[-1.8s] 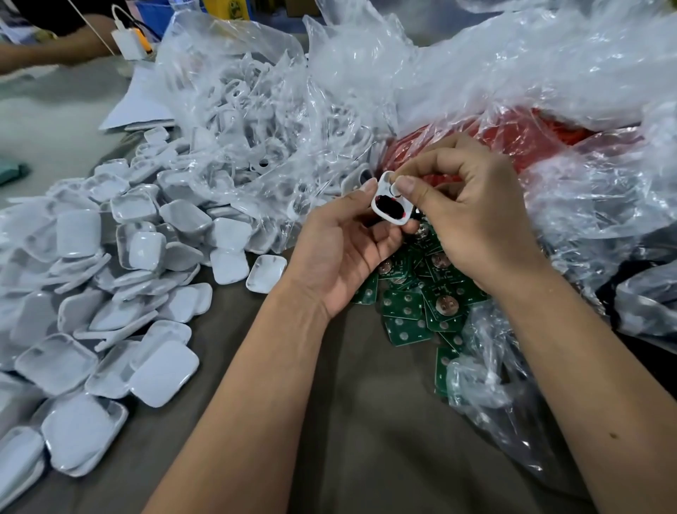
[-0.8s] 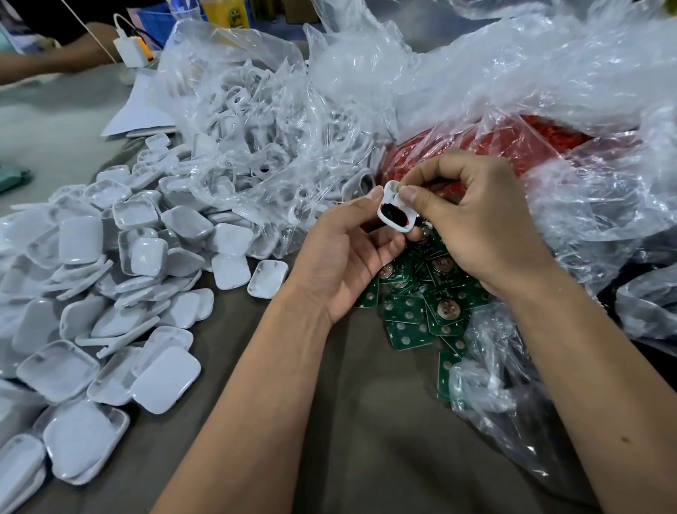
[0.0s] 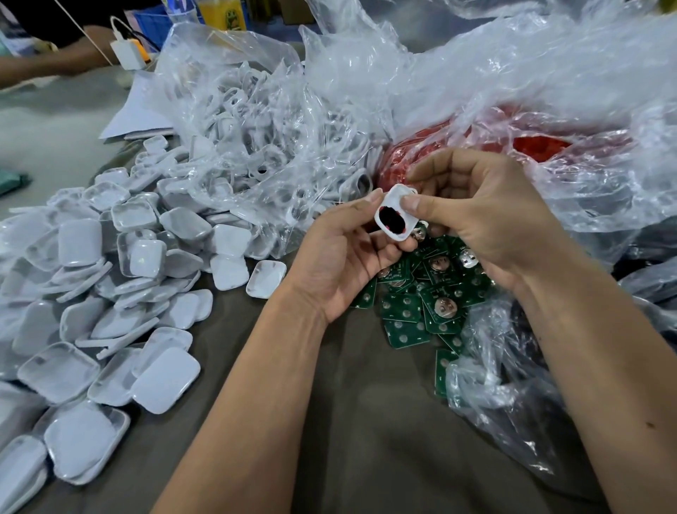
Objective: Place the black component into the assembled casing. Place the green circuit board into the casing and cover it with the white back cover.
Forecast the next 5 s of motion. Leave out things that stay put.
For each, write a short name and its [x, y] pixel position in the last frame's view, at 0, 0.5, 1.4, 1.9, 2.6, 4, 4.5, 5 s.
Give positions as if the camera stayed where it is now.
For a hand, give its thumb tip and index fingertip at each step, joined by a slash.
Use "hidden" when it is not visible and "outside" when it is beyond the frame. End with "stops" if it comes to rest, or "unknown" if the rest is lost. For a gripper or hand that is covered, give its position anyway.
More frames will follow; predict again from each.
white casing with black oval insert: [397, 213] [386, 215] [357, 318] [356, 315] [356, 315] [356, 315] [359, 315] [367, 321]
green circuit board: hidden hidden [328, 253] [348, 233] [365, 213] [365, 209] [374, 195] [373, 190]
left hand: [382, 203]/[406, 205] [373, 198]/[394, 201] [336, 261]/[324, 245] [334, 238]/[328, 226] [353, 226]/[351, 209] [346, 224]/[351, 214] [336, 324]/[391, 290] [354, 346]/[385, 298]
right hand: [401, 207]/[409, 185] [390, 211]/[399, 192] [350, 307]/[359, 288] [361, 228]/[378, 230] [374, 213]/[379, 209] [371, 217]/[376, 185] [377, 203]/[382, 165] [379, 198]/[384, 163]

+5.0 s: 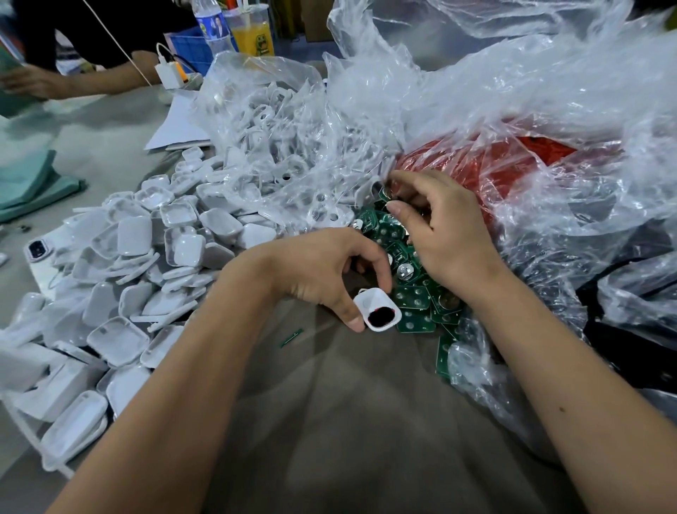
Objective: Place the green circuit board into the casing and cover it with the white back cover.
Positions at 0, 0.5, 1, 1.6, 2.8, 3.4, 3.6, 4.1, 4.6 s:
white casing with black oval insert: [377, 309] [376, 236] [388, 216] [376, 209] [367, 192] [372, 192] [378, 194] stops
green circuit board: [385, 195] [405, 188] [401, 207] [403, 211] hidden hidden hidden hidden hidden
large clear plastic bag: [513, 85] [513, 85] [513, 85] [513, 85] [504, 41] [508, 17] [522, 56] [542, 53] [506, 82]
left hand: [365, 331]/[393, 289] [384, 259]/[369, 231] [414, 225]/[390, 206] [390, 219]/[372, 201] [386, 199]/[367, 186] [387, 200]/[369, 188] [396, 204]/[377, 190] [398, 206]/[379, 192] [394, 205]/[375, 188]
right hand: [390, 202]/[395, 171] [408, 188]/[420, 179] [409, 187]/[416, 194] [412, 187]/[416, 194] [423, 97]/[413, 83] [410, 124]/[405, 127] [418, 131]/[414, 135] [410, 124]/[427, 119] [452, 37]/[455, 30]

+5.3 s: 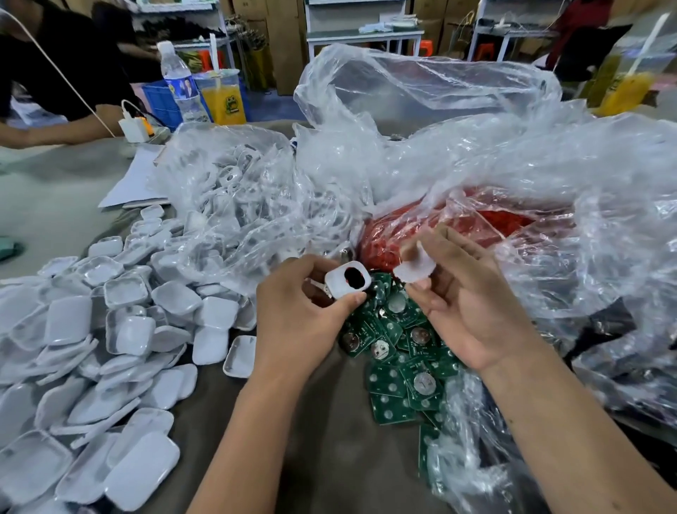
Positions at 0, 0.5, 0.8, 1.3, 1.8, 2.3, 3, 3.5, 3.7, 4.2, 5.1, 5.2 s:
white casing with black oval insert: [347, 280] [349, 285] [353, 287] [362, 294] [367, 298] [368, 300] [370, 298] [370, 291] [370, 294] [369, 293] [354, 260] [334, 260]
translucent white insert cover: [415, 265] [376, 266] [381, 272] [382, 279] [370, 297] [371, 298] [371, 296] [372, 289] [372, 291] [371, 291] [354, 259] [334, 260]
left hand: [364, 294]/[345, 276] [368, 300]/[346, 273] [369, 304]/[353, 279] [383, 307]/[363, 281] [393, 309]/[369, 287] [391, 313]/[373, 285] [396, 309]/[373, 283] [397, 304]/[372, 277] [398, 306]/[371, 274] [390, 313]/[369, 275] [334, 251]/[363, 251] [311, 242]/[363, 251]
right hand: [417, 238]/[426, 255] [381, 270]/[387, 241] [386, 267]/[385, 251] [384, 265]/[389, 256] [363, 276]/[374, 271] [365, 279]/[373, 276] [364, 276]/[372, 272] [368, 274]/[376, 270] [367, 275]/[375, 271] [370, 274]/[394, 266] [356, 277]/[375, 257] [353, 276]/[362, 263]

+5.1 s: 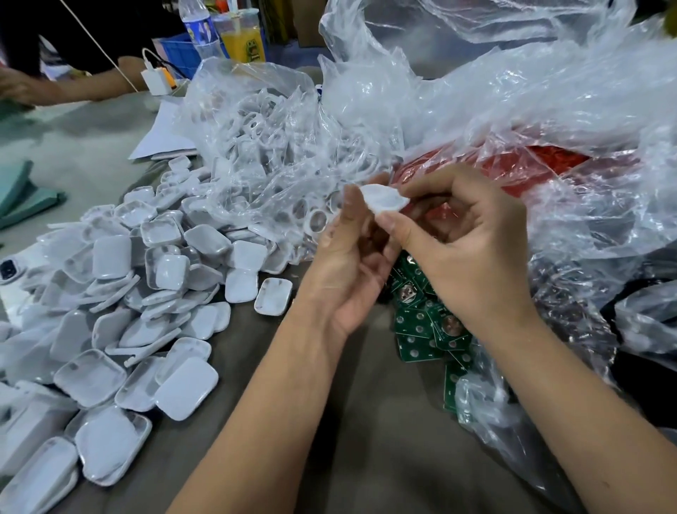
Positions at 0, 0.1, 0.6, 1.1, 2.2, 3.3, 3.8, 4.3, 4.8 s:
white casing with black oval insert: [383, 198] [362, 197] [391, 223] [400, 225] [394, 223] [390, 217] [313, 185] [361, 192] [402, 197]
green circuit board: hidden hidden hidden hidden hidden hidden [389, 279] [430, 200] [447, 175]
translucent white insert cover: [383, 197] [362, 197] [391, 225] [400, 227] [394, 225] [390, 219] [314, 185] [363, 193] [404, 196]
left hand: [362, 186]/[392, 193] [338, 180]/[392, 191] [380, 206]/[411, 216] [389, 207]/[411, 213] [378, 204]/[415, 212] [374, 201]/[409, 205] [291, 177]/[324, 173] [341, 191]/[368, 182] [389, 217]/[391, 184]
right hand: [385, 213]/[406, 194] [382, 211]/[392, 200] [404, 221]/[409, 211] [398, 236]/[401, 223] [406, 209]/[401, 233] [439, 176]/[414, 197] [374, 291]/[374, 261] [432, 198]/[437, 191] [458, 173]/[435, 175]

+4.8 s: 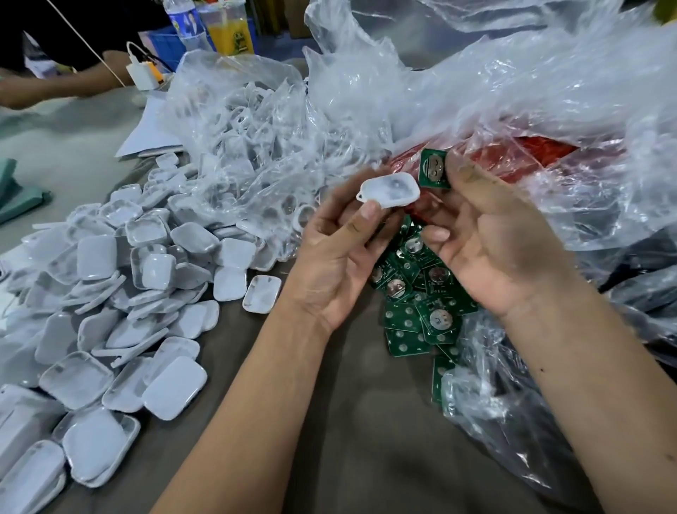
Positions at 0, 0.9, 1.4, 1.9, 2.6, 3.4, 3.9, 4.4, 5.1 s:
white casing with black oval insert: [389, 191] [385, 212] [389, 227] [391, 228] [390, 225] [393, 211] [393, 215] [393, 216] [398, 215]
green circuit board: [434, 168] [417, 192] [399, 211] [396, 217] [395, 221] [397, 211] [392, 217] [393, 218] [398, 216]
translucent white insert cover: [391, 190] [387, 211] hidden hidden hidden hidden hidden hidden hidden
left hand: [377, 211]/[378, 178] [395, 234]/[375, 201] [411, 233]/[379, 197] [414, 233]/[377, 199] [415, 236]/[382, 203] [395, 204]/[397, 197] [371, 196]/[403, 208] [375, 200]/[409, 209] [375, 198]/[412, 209]
right hand: [444, 166]/[422, 168] [425, 179]/[429, 187] [406, 197]/[413, 193] [407, 194]/[411, 196] [401, 205]/[410, 207] [402, 204]/[420, 196] [388, 212]/[396, 191] [391, 212]/[400, 200] [396, 210]/[408, 197]

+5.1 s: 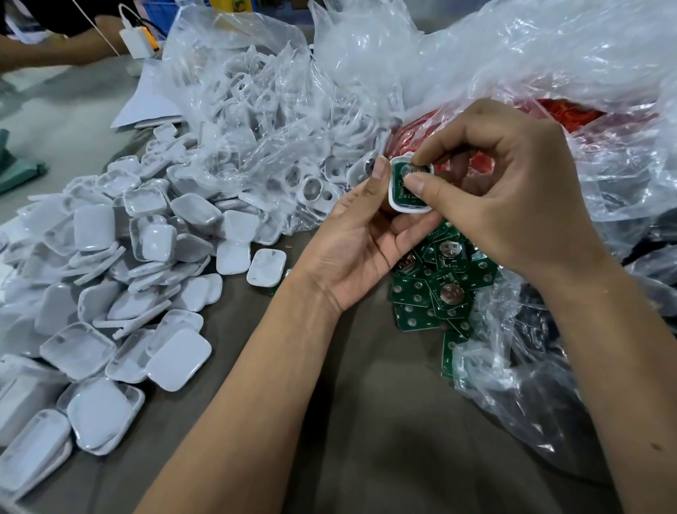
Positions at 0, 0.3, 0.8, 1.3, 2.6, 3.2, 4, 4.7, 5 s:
left hand: [386, 166]/[425, 178] [387, 166]/[426, 178] [382, 169]/[423, 179] [382, 168]/[425, 175] [385, 172]/[422, 179] [401, 192]/[417, 180] [396, 192]/[419, 184] [381, 186]/[407, 177] [391, 190]/[416, 178]
right hand: [409, 178]/[421, 164] [409, 180]/[419, 164] [409, 181]/[419, 165] [409, 179]/[421, 164] [408, 184]/[417, 165] [407, 190]/[437, 158] [404, 188]/[414, 169] [407, 184]/[417, 164] [411, 185]/[421, 167]

